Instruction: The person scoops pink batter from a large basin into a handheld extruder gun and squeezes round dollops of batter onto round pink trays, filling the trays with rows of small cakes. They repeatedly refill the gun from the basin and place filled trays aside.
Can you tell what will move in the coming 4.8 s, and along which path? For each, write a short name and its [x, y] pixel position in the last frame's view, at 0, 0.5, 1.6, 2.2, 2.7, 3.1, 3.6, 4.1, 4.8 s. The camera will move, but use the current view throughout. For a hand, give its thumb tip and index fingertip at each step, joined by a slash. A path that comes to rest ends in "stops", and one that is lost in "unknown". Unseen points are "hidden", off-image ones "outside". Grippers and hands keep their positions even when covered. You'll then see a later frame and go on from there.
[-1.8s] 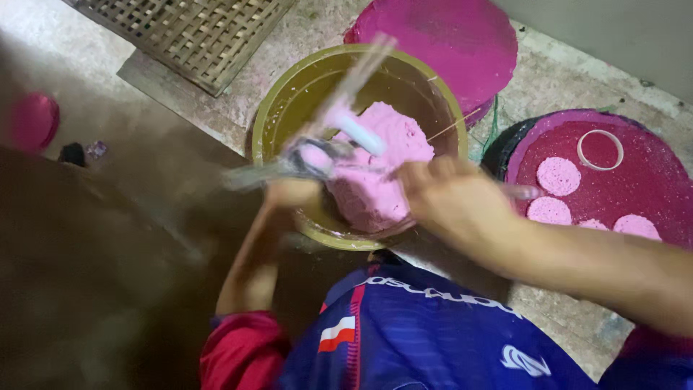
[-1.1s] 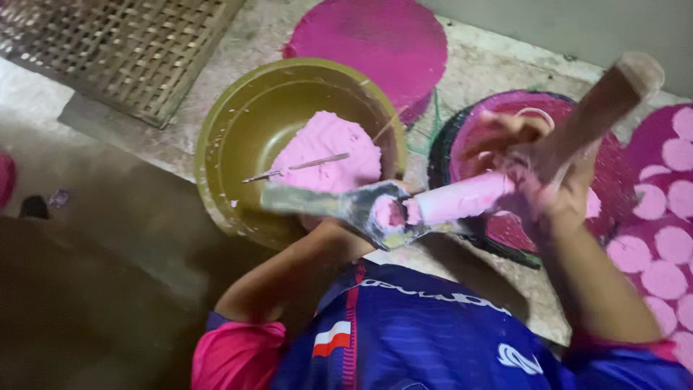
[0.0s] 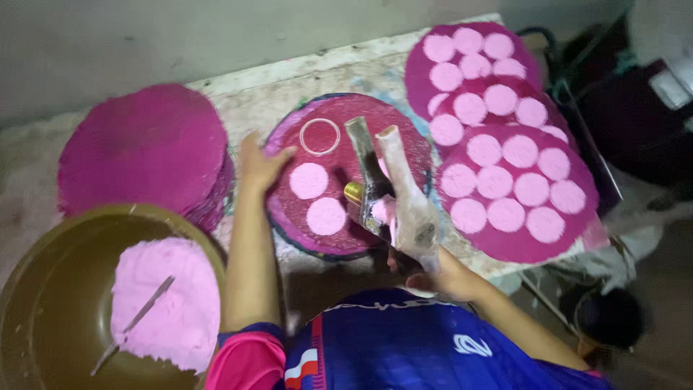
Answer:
wooden dough press with brass barrel: [392, 208] [411, 208] [408, 190] [348, 190] [311, 189] [324, 175] [317, 186] [321, 172] [393, 159]
white ring mold: [319, 136] [319, 136] [315, 205] stops
left hand: [298, 145]/[260, 125] [285, 189]/[267, 182] [336, 225]/[291, 186] [258, 181]/[256, 160] [216, 175]/[229, 171] [235, 157]/[249, 154] [236, 165]/[243, 166] [230, 154]/[242, 152] [331, 224]/[298, 178]
right hand: [408, 286]/[396, 256] [414, 281]/[401, 259] [411, 258]/[400, 229] [393, 181]/[393, 204] [342, 190]/[369, 213] [347, 183]/[374, 191] [343, 188]/[369, 210] [347, 179]/[371, 191] [427, 188]/[400, 186]

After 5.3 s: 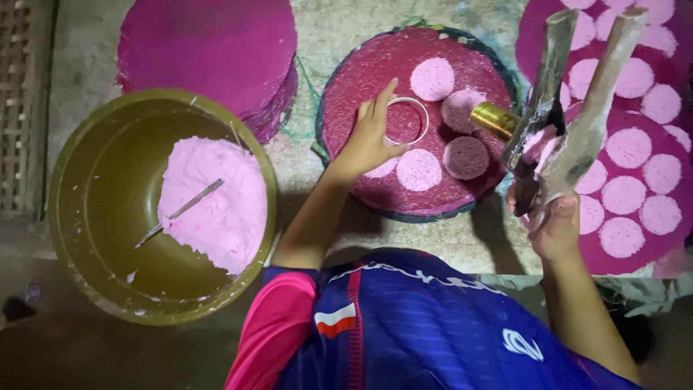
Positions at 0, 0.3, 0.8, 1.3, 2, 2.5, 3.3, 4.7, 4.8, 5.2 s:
wooden dough press with brass barrel: [547, 149] [569, 162] [456, 133] [427, 114] [419, 108] [431, 91] [527, 116] [359, 297] [340, 301] [210, 280]
white ring mold: [405, 120] [420, 122] [415, 128] [415, 128] [415, 128] [415, 128] [415, 128] [349, 85] stops
left hand: [408, 151]/[392, 81] [423, 141]/[408, 82] [351, 57]/[393, 57] [330, 62]/[351, 77] [329, 55]/[349, 69] [335, 41]/[356, 53] [394, 165]/[408, 144] [364, 295]/[378, 278] [332, 291]/[346, 276] [208, 277]/[225, 274]
right hand: [575, 202]/[525, 173] [598, 222]/[550, 189] [496, 140]/[486, 182] [447, 126]/[467, 146] [444, 118]/[459, 138] [454, 102]/[473, 116] [552, 171]/[515, 155] [404, 256]/[388, 221] [390, 302]/[371, 244] [327, 294]/[317, 260]

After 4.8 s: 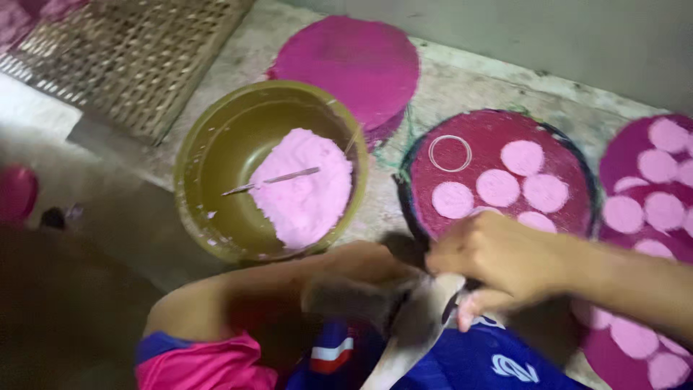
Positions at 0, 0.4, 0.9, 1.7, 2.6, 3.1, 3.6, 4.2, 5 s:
wooden dough press with brass barrel: [409, 309] [299, 248] [202, 192] [194, 194] [275, 191] [254, 186] [267, 185] [238, 170] [230, 183]
thin metal spatula: [273, 180] [273, 180] [270, 170] [296, 203] [334, 172] [302, 188] [290, 184] [257, 175] [265, 183]
left hand: [403, 298]/[414, 293] [291, 247]/[300, 253] [221, 206]/[223, 202] [214, 190]/[195, 178] [283, 208]/[270, 169] [272, 192]/[271, 172] [269, 201]/[251, 157] [247, 175]/[220, 143] [248, 186]/[231, 154]
right hand: [464, 322]/[457, 269] [409, 293]/[406, 264] [286, 171]/[269, 156] [304, 205]/[302, 194] [351, 171]/[337, 162] [342, 199]/[320, 181] [320, 197]/[300, 175] [282, 188]/[272, 169] [285, 175]/[271, 163]

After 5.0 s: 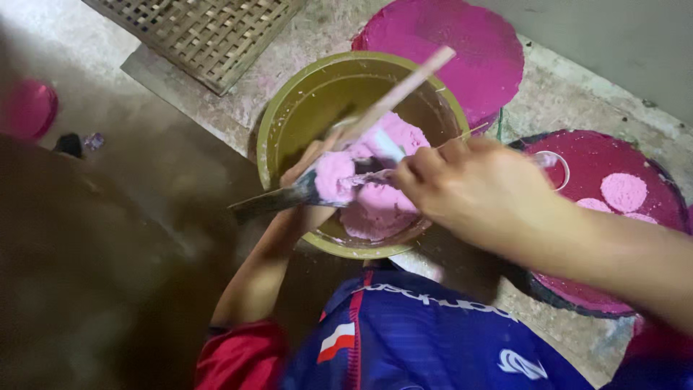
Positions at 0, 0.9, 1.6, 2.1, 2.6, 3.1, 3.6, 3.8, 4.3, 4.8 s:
wooden dough press with brass barrel: [334, 168] [309, 135] [303, 118] [506, 280] [600, 312] outside outside outside [631, 298] [634, 265]
thin metal spatula: [377, 178] [367, 179] [387, 194] [369, 204] stops
white ring mold: [550, 171] [550, 171] [550, 171] [550, 171] [550, 171] [550, 171] [550, 171] [533, 233] [541, 243] [541, 243]
dark red round mesh mat: [596, 217] [596, 217] [596, 217] [596, 217] [596, 217] [579, 230] [621, 240] stops
black-rimmed round turntable tray: [591, 222] [591, 222] [591, 222] [591, 222] [591, 222] [575, 233] [619, 239] stops
left hand: [350, 175]/[343, 138] [333, 139]/[310, 113] [330, 153]/[328, 135] [476, 293]/[489, 264] [562, 331]/[585, 299] [523, 162]/[522, 158] [520, 254]/[517, 205] [521, 261]/[532, 201] [570, 206]/[575, 187] [570, 182]/[598, 168]
right hand: [433, 183]/[418, 166] [403, 198]/[381, 171] [393, 172]/[392, 134] [585, 328]/[583, 300] outside/[654, 289] outside/[670, 338] outside/[655, 320] outside/[657, 331] [679, 379]/[593, 324] [688, 322]/[630, 313]

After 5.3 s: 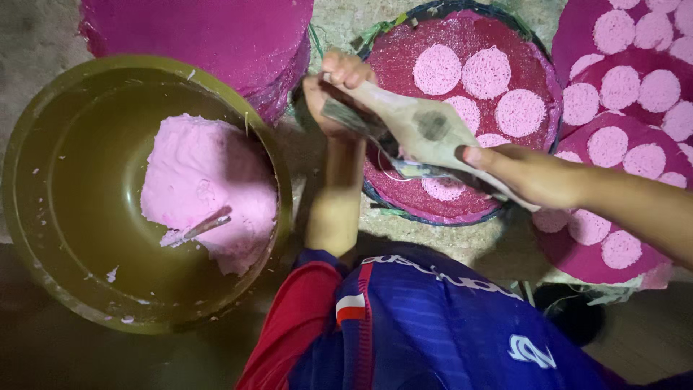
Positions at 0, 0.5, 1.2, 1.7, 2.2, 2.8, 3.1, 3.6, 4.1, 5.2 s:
wooden dough press with brass barrel: [422, 132] [433, 130] [430, 128] [417, 120] [529, 134] [564, 130] [454, 119] [400, 82] [410, 66] [396, 69]
white ring mold: [398, 158] [398, 158] [398, 158] [398, 158] [402, 157] [398, 102] stops
left hand: [323, 73]/[329, 77] [340, 72]/[351, 71] [331, 69]/[344, 73] [313, 50]/[341, 52] [400, 183]/[399, 118] [401, 130]/[380, 56] [335, 42]/[411, 5] [278, 24]/[309, 41] [299, 2]/[320, 23] [281, 7]/[320, 3]
right hand: [466, 153]/[478, 191] [467, 150]/[488, 183] [460, 149]/[469, 181] [451, 153]/[441, 139] [594, 202]/[523, 153] [612, 199]/[544, 158] [512, 134]/[477, 166] [435, 94]/[442, 112] [442, 82]/[459, 83] [431, 88]/[439, 94]

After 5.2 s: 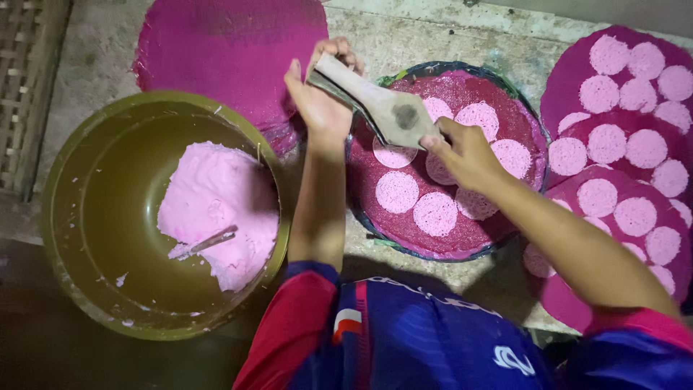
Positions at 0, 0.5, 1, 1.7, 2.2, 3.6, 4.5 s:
wooden dough press with brass barrel: [396, 117] [571, 167] [290, 86] [265, 125] stops
white ring mold: [394, 146] [397, 145] [315, 248] [313, 262] [312, 272] stops
dark red round mesh mat: [446, 163] [446, 163] [446, 163] [436, 185] [440, 190] [465, 197] [594, 297]
left hand: [299, 63]/[331, 62] [408, 161]/[377, 108] [330, 260]/[293, 223] [360, 181]/[358, 161] [384, 135]/[382, 111] [430, 127]/[421, 118] [573, 200]/[585, 190]
right hand: [424, 135]/[433, 140] [588, 226]/[540, 197] [309, 134]/[331, 108] [511, 194]/[524, 185] [520, 205]/[532, 204] [565, 206]/[569, 206] [669, 360]/[682, 360]

